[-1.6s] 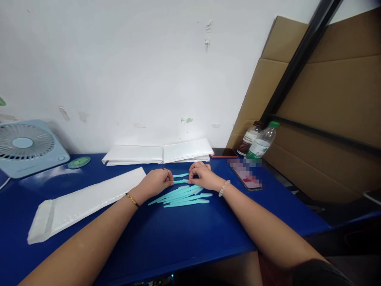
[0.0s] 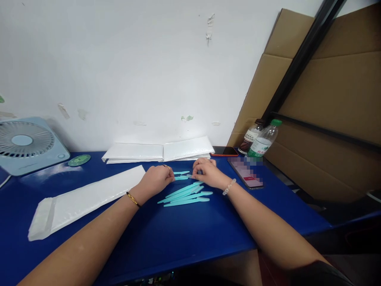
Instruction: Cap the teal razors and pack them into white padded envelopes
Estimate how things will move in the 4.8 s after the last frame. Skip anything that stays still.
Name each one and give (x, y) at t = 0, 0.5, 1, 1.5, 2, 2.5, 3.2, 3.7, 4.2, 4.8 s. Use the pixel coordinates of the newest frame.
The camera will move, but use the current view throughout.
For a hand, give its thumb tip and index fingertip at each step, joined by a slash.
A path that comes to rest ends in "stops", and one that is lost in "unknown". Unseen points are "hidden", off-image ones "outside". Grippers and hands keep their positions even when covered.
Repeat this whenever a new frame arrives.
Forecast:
left hand: (173, 179)/(171, 183) (178, 178)/(183, 173) (178, 179)/(178, 185) (176, 177)/(176, 177) (176, 177)/(175, 182) (173, 179)/(173, 177) (169, 178)/(168, 179) (182, 190)/(179, 189) (168, 176)/(166, 178) (182, 191)/(180, 192)
right hand: (192, 177)/(195, 178) (200, 189)/(199, 183) (197, 178)/(199, 179) (198, 186)/(200, 183) (199, 176)/(199, 178) (194, 188)/(194, 188) (201, 175)/(202, 176) (195, 188)/(197, 189) (204, 175)/(205, 175) (201, 188)/(200, 189)

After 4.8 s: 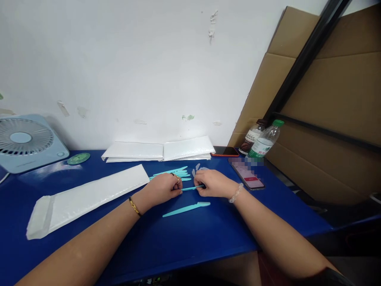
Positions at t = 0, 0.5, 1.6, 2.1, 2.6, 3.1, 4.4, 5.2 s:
teal razor: (186, 209) (186, 209) (181, 167) (181, 169) (185, 174) (181, 203) stops
left hand: (182, 191)/(180, 192) (168, 176)/(167, 175) (176, 171)/(174, 179) (174, 170)/(171, 179) (180, 175)/(176, 184) (176, 184)/(175, 183) (181, 190)/(177, 190) (170, 173)/(169, 178)
right hand: (201, 188)/(200, 190) (203, 177)/(204, 177) (209, 166)/(209, 165) (205, 164)/(204, 164) (196, 169)/(197, 173) (212, 181)/(211, 179) (199, 190)/(198, 190) (202, 174)/(200, 175)

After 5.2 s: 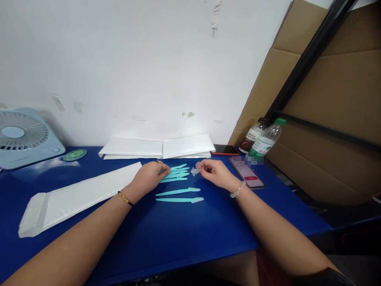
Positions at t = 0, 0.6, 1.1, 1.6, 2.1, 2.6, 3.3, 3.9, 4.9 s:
teal razor: (176, 169) (184, 186) (178, 193) (178, 193) (178, 193) (178, 193) (178, 193) (178, 193) hidden
teal razor: hidden hidden hidden (180, 179) (179, 175) (183, 189) (178, 191) stops
teal razor: hidden hidden hidden hidden hidden hidden hidden (180, 173) (177, 189)
left hand: (170, 171)/(168, 176) (179, 184)/(176, 188) (170, 178)/(167, 182) (170, 178)/(166, 182) (172, 179)/(168, 181) (177, 188)/(174, 191) (169, 177)/(167, 178) (172, 175)/(169, 178) (174, 181)/(171, 181)
right hand: (201, 172)/(200, 173) (197, 182)/(196, 184) (193, 172)/(195, 173) (197, 177)/(199, 178) (195, 176)/(196, 175) (192, 189)/(193, 187) (208, 176)/(208, 176) (202, 171)/(201, 169) (202, 171)/(200, 169)

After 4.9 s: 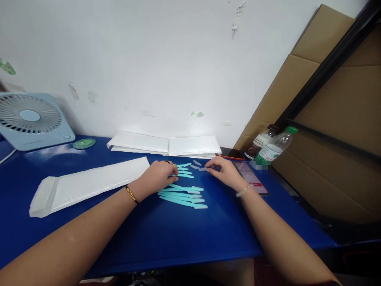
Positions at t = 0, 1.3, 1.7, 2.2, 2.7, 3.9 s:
teal razor: hidden (186, 175) (186, 175) (180, 182) stops
left hand: (178, 179)/(176, 179) (177, 174)/(173, 177) (178, 176)/(175, 179) (174, 174)/(171, 174) (177, 171)/(174, 173) (174, 171)/(172, 169)
right hand: (206, 172)/(205, 170) (201, 173)/(199, 175) (199, 176)/(197, 178) (198, 170)/(196, 170) (204, 163)/(203, 157) (210, 162)/(211, 164)

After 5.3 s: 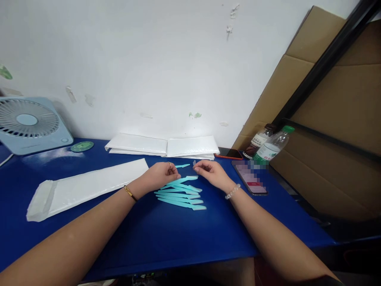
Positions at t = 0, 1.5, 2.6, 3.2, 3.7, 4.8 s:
long white padded envelope: (87, 187) (87, 187) (87, 187) (87, 187) (87, 187) (162, 161)
bunch of teal razors: (181, 195) (181, 195) (192, 179) (190, 180) (213, 166) (209, 164)
left hand: (180, 176)/(175, 177) (171, 171)/(170, 172) (188, 185)/(186, 181) (202, 183)/(193, 184) (175, 189)/(177, 172) (149, 140)/(121, 116)
right hand: (195, 169)/(193, 169) (193, 171)/(191, 170) (194, 184)/(191, 171) (192, 158)/(183, 146) (202, 157)/(197, 166) (194, 165)/(204, 167)

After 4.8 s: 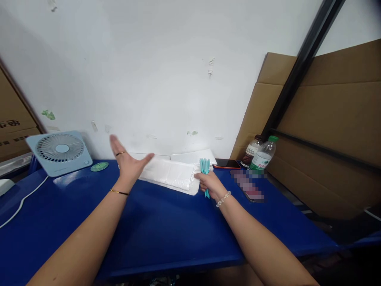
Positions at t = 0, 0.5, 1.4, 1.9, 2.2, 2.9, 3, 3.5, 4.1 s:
long white padded envelope: (167, 174) (169, 178) (158, 180) (158, 175) (158, 166) (139, 157) stops
flat white padded envelope: (193, 156) (193, 156) (193, 156) (193, 156) (193, 156) (187, 158) (187, 156) (177, 177) (172, 171)
bunch of teal razors: (205, 174) (213, 168) hidden hidden hidden hidden hidden hidden hidden
left hand: (155, 158)/(134, 141) (172, 185)/(177, 174) (168, 171)/(177, 160) (177, 173)/(180, 165) (163, 158)/(163, 157) (148, 159)/(144, 161) (154, 159)/(152, 164) (169, 163)/(158, 161) (161, 153)/(151, 150)
right hand: (194, 176)/(203, 177) (203, 166)/(207, 168) (169, 146)/(167, 138) (181, 150)/(188, 153) (192, 140)/(191, 132) (208, 161)/(204, 159) (209, 160)/(206, 158) (199, 193)/(193, 187) (191, 190)/(187, 177)

